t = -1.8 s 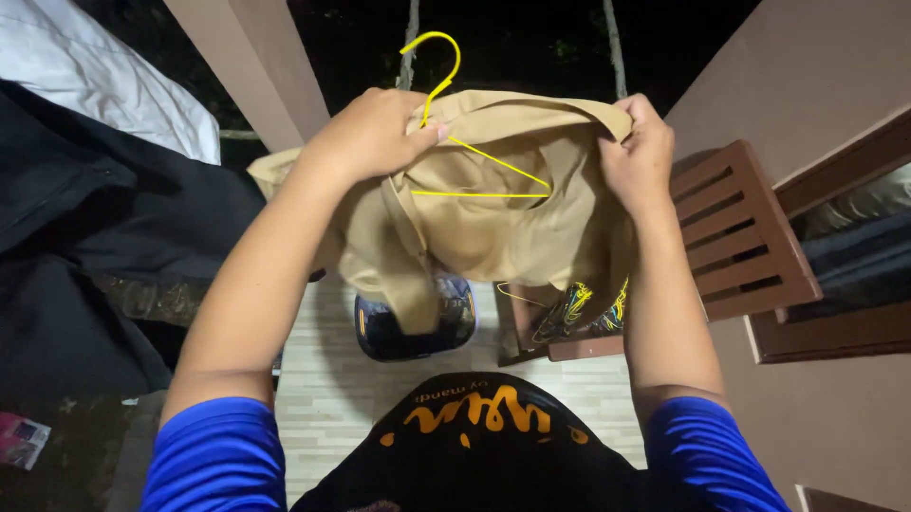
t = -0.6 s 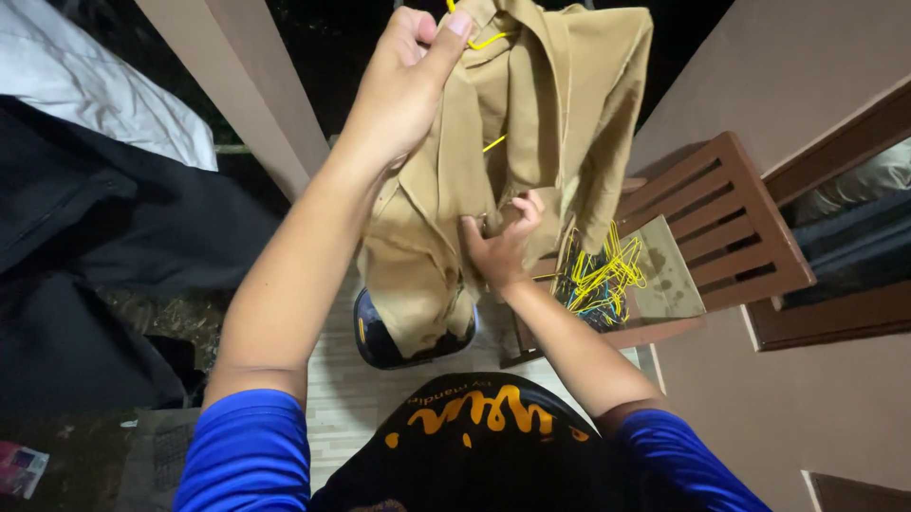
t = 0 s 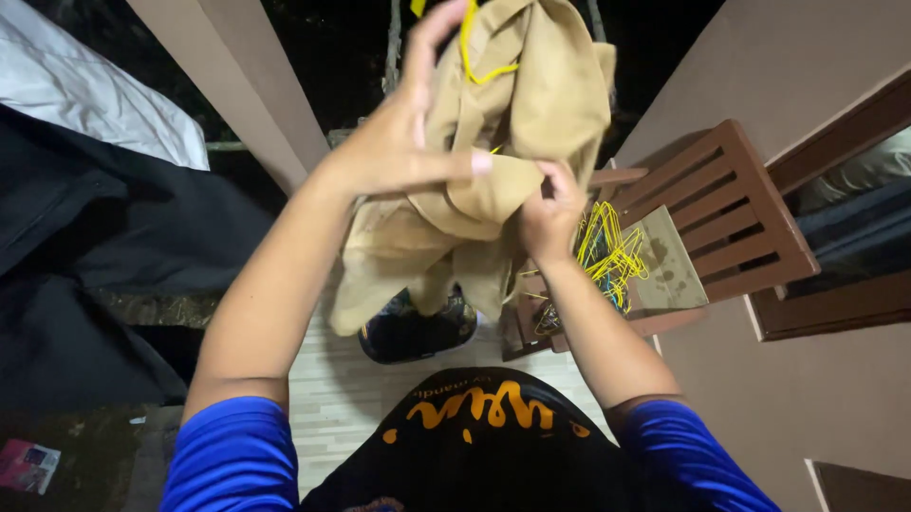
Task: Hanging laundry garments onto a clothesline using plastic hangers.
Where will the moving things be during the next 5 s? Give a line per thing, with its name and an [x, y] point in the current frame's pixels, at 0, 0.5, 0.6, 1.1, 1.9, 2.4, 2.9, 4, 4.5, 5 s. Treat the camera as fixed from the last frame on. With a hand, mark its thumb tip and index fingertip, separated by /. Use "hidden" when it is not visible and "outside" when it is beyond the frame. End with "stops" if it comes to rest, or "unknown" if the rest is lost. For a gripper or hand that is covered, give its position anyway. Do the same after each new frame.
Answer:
tan button-up shirt: [484, 164] [476, 210] [478, 211] [503, 214] [461, 254] [457, 285] [490, 187] [501, 234] [494, 221] [497, 240]
yellow hanger: [477, 74] [482, 119] [480, 127] [503, 140] [505, 175] [491, 203] [459, 110] [517, 117] [518, 112] [522, 129]
left hand: [488, 167]/[456, 13] [459, 180]/[474, 147] [464, 167]/[464, 153] [484, 195]/[488, 164] [485, 167]/[467, 209] [476, 222]/[484, 238] [471, 140]/[490, 152] [515, 156]/[523, 176] [517, 149]/[537, 154] [541, 175]/[547, 203]
right hand: [528, 169]/[530, 166] [507, 165]/[511, 150] [501, 186]/[503, 147] [508, 176]/[546, 154] [513, 201]/[502, 203] [476, 252]/[468, 246] [527, 224]/[515, 197] [511, 216]/[539, 203] [513, 224]/[526, 225] [525, 211]/[534, 219]

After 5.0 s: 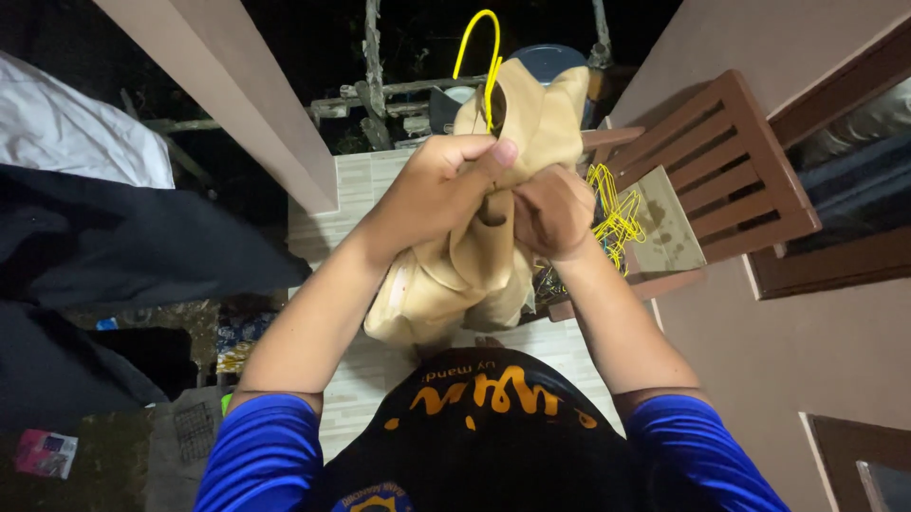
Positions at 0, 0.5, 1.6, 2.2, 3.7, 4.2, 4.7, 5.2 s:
tan button-up shirt: [477, 220] [494, 220] [436, 212] [415, 214] outside [229, 367] stops
yellow hanger: [490, 100] [489, 102] [429, 78] [433, 128] hidden hidden hidden hidden
left hand: [513, 149]/[525, 178] [526, 183]/[515, 156] [422, 135]/[429, 127] [365, 196]/[348, 166] outside outside [146, 284]/[145, 278] [372, 369]/[370, 385]
right hand: [508, 185]/[517, 192] [522, 162]/[553, 162] [509, 213]/[504, 205] [466, 163]/[483, 159] unknown

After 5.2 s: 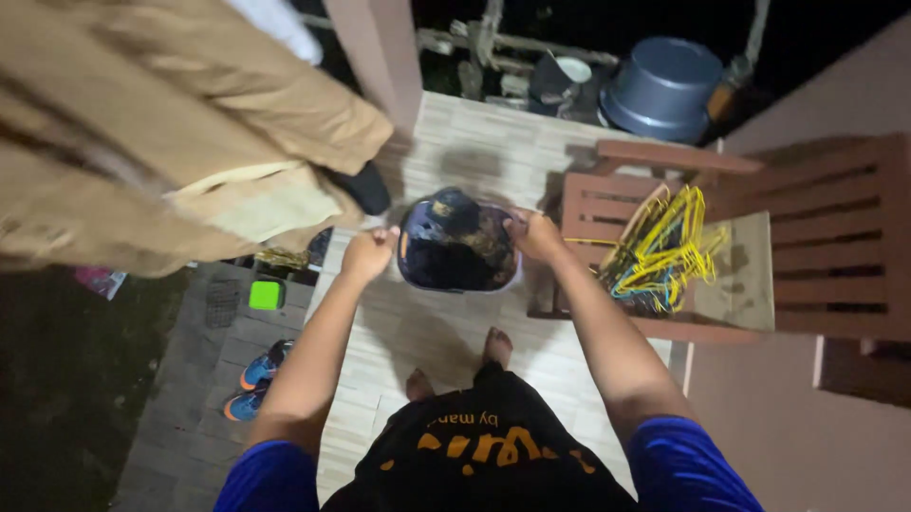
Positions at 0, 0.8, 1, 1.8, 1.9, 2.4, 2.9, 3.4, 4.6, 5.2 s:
dark shirt with gold pattern: [463, 228] [463, 228] [458, 221] [463, 209] [462, 209] [515, 139] [490, 88] [618, 87] [527, 152] [629, 62]
left hand: [396, 229]/[387, 246] [419, 303]/[418, 306] [429, 304]/[430, 305] [437, 227]/[455, 242] [442, 223]/[464, 236] [397, 119]/[417, 118] [554, 47]/[548, 72] [477, 68]/[467, 49] [625, 48]/[585, 38] [420, 49]/[413, 44]
right hand: [504, 222]/[505, 210] [495, 239]/[492, 238] [487, 245]/[489, 237] [452, 258]/[459, 264] [461, 257]/[469, 265] [650, 122]/[642, 139] [578, 99]/[595, 55] outside [577, 85]/[575, 69] outside

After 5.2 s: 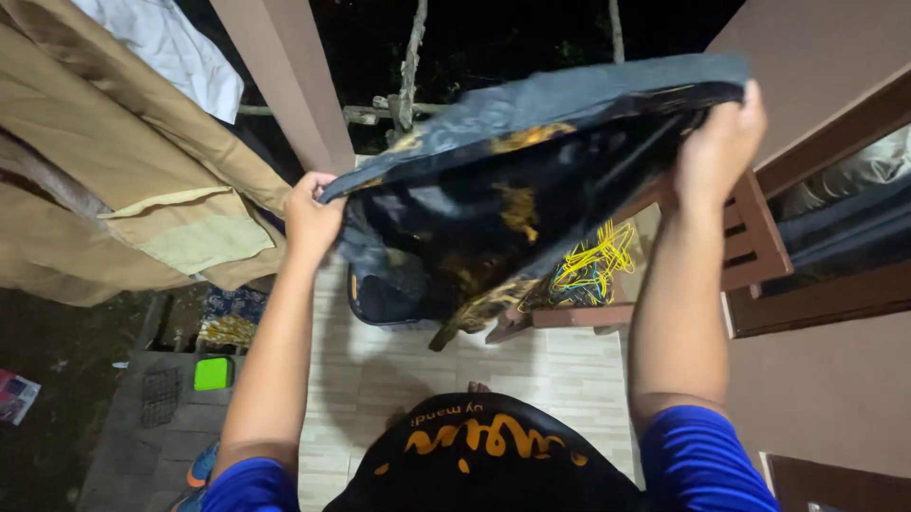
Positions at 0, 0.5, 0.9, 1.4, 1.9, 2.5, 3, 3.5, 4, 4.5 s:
dark shirt with gold pattern: [498, 192] [423, 260] [406, 286] [432, 276] [425, 235] [432, 277] [427, 251] [464, 210] [463, 213] [463, 222]
left hand: [342, 191]/[336, 188] [437, 195]/[435, 166] [347, 249]/[348, 226] [322, 198]/[338, 211] [292, 137]/[306, 150] [422, 253]/[411, 262] [431, 221]/[425, 234] [470, 206]/[465, 216] stops
right hand: [707, 94]/[692, 88] [453, 270]/[441, 225] [498, 223]/[518, 220] [534, 204]/[549, 178] [583, 141]/[587, 124] [466, 257]/[466, 253] [564, 258]/[559, 257] [558, 251]/[555, 259] [574, 258]/[572, 265] [547, 249]/[552, 261]

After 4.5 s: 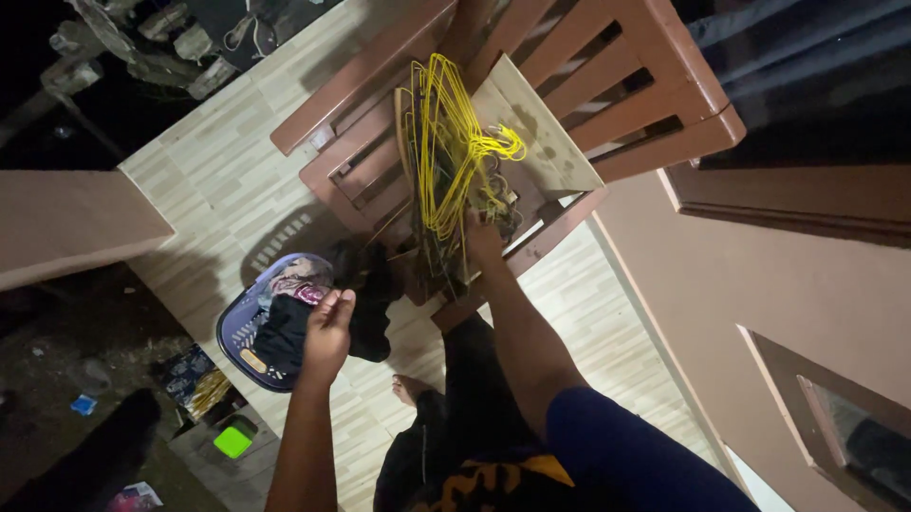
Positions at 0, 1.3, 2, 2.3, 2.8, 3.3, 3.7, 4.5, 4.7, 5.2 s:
dark shirt with gold pattern: [349, 313] [342, 298] [339, 304] [324, 311] [285, 326] [244, 352] [244, 435] outside outside [93, 492]
yellow hanger: hidden hidden hidden [364, 167] [241, 306] [230, 265] [217, 272] [184, 358] [175, 384] [156, 380]
left hand: [350, 294]/[353, 305] [343, 283]/[347, 294] [340, 277]/[344, 286] [313, 284]/[319, 299] [246, 322]/[258, 338] [218, 333]/[231, 334] [228, 385]/[212, 385] outside outside [74, 408]/[53, 376]
right hand: [470, 217]/[482, 222] [468, 206]/[469, 202] [464, 228]/[463, 223] [420, 256]/[438, 269] [341, 358]/[351, 304] [307, 284]/[307, 306] [301, 258]/[303, 260] [222, 327]/[285, 332] [184, 360]/[251, 355] [106, 330]/[137, 347]

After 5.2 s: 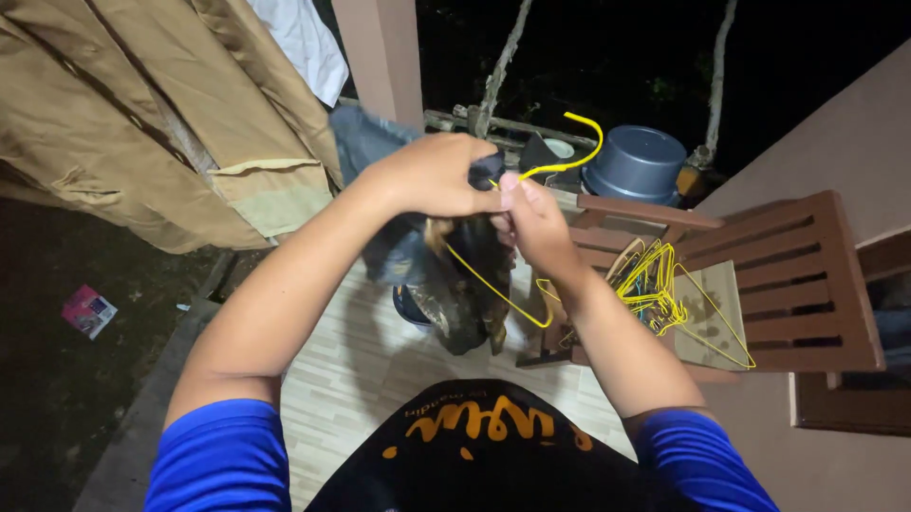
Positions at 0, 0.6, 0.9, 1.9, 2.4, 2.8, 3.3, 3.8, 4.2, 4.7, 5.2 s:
dark shirt with gold pattern: [434, 249] [450, 240] [452, 223] [461, 183] [439, 220] [454, 230] [454, 226] [459, 211] [453, 217] [442, 251] [439, 239]
yellow hanger: [491, 228] [472, 183] [459, 148] [462, 103] [465, 103] [481, 118] [477, 112] [451, 81] [472, 125] [473, 140] [478, 138]
left hand: [508, 199]/[482, 181] [479, 152]/[438, 144] [463, 124]/[430, 113] [481, 41]/[454, 42] [463, 112]/[450, 66] [496, 188]/[493, 150] [477, 115]/[475, 124] [459, 100]/[476, 123] [470, 116]/[481, 138] [476, 153]/[486, 169] [472, 142]/[484, 163]
right hand: [512, 183]/[504, 204] [518, 205]/[522, 187] [568, 164]/[576, 158] [453, 221]/[469, 186] [499, 175]/[508, 173] [507, 180]/[514, 167] [538, 191]/[567, 151] [505, 248]/[516, 247] [527, 198]/[530, 198] [510, 180]/[510, 177] [504, 175]/[514, 169]

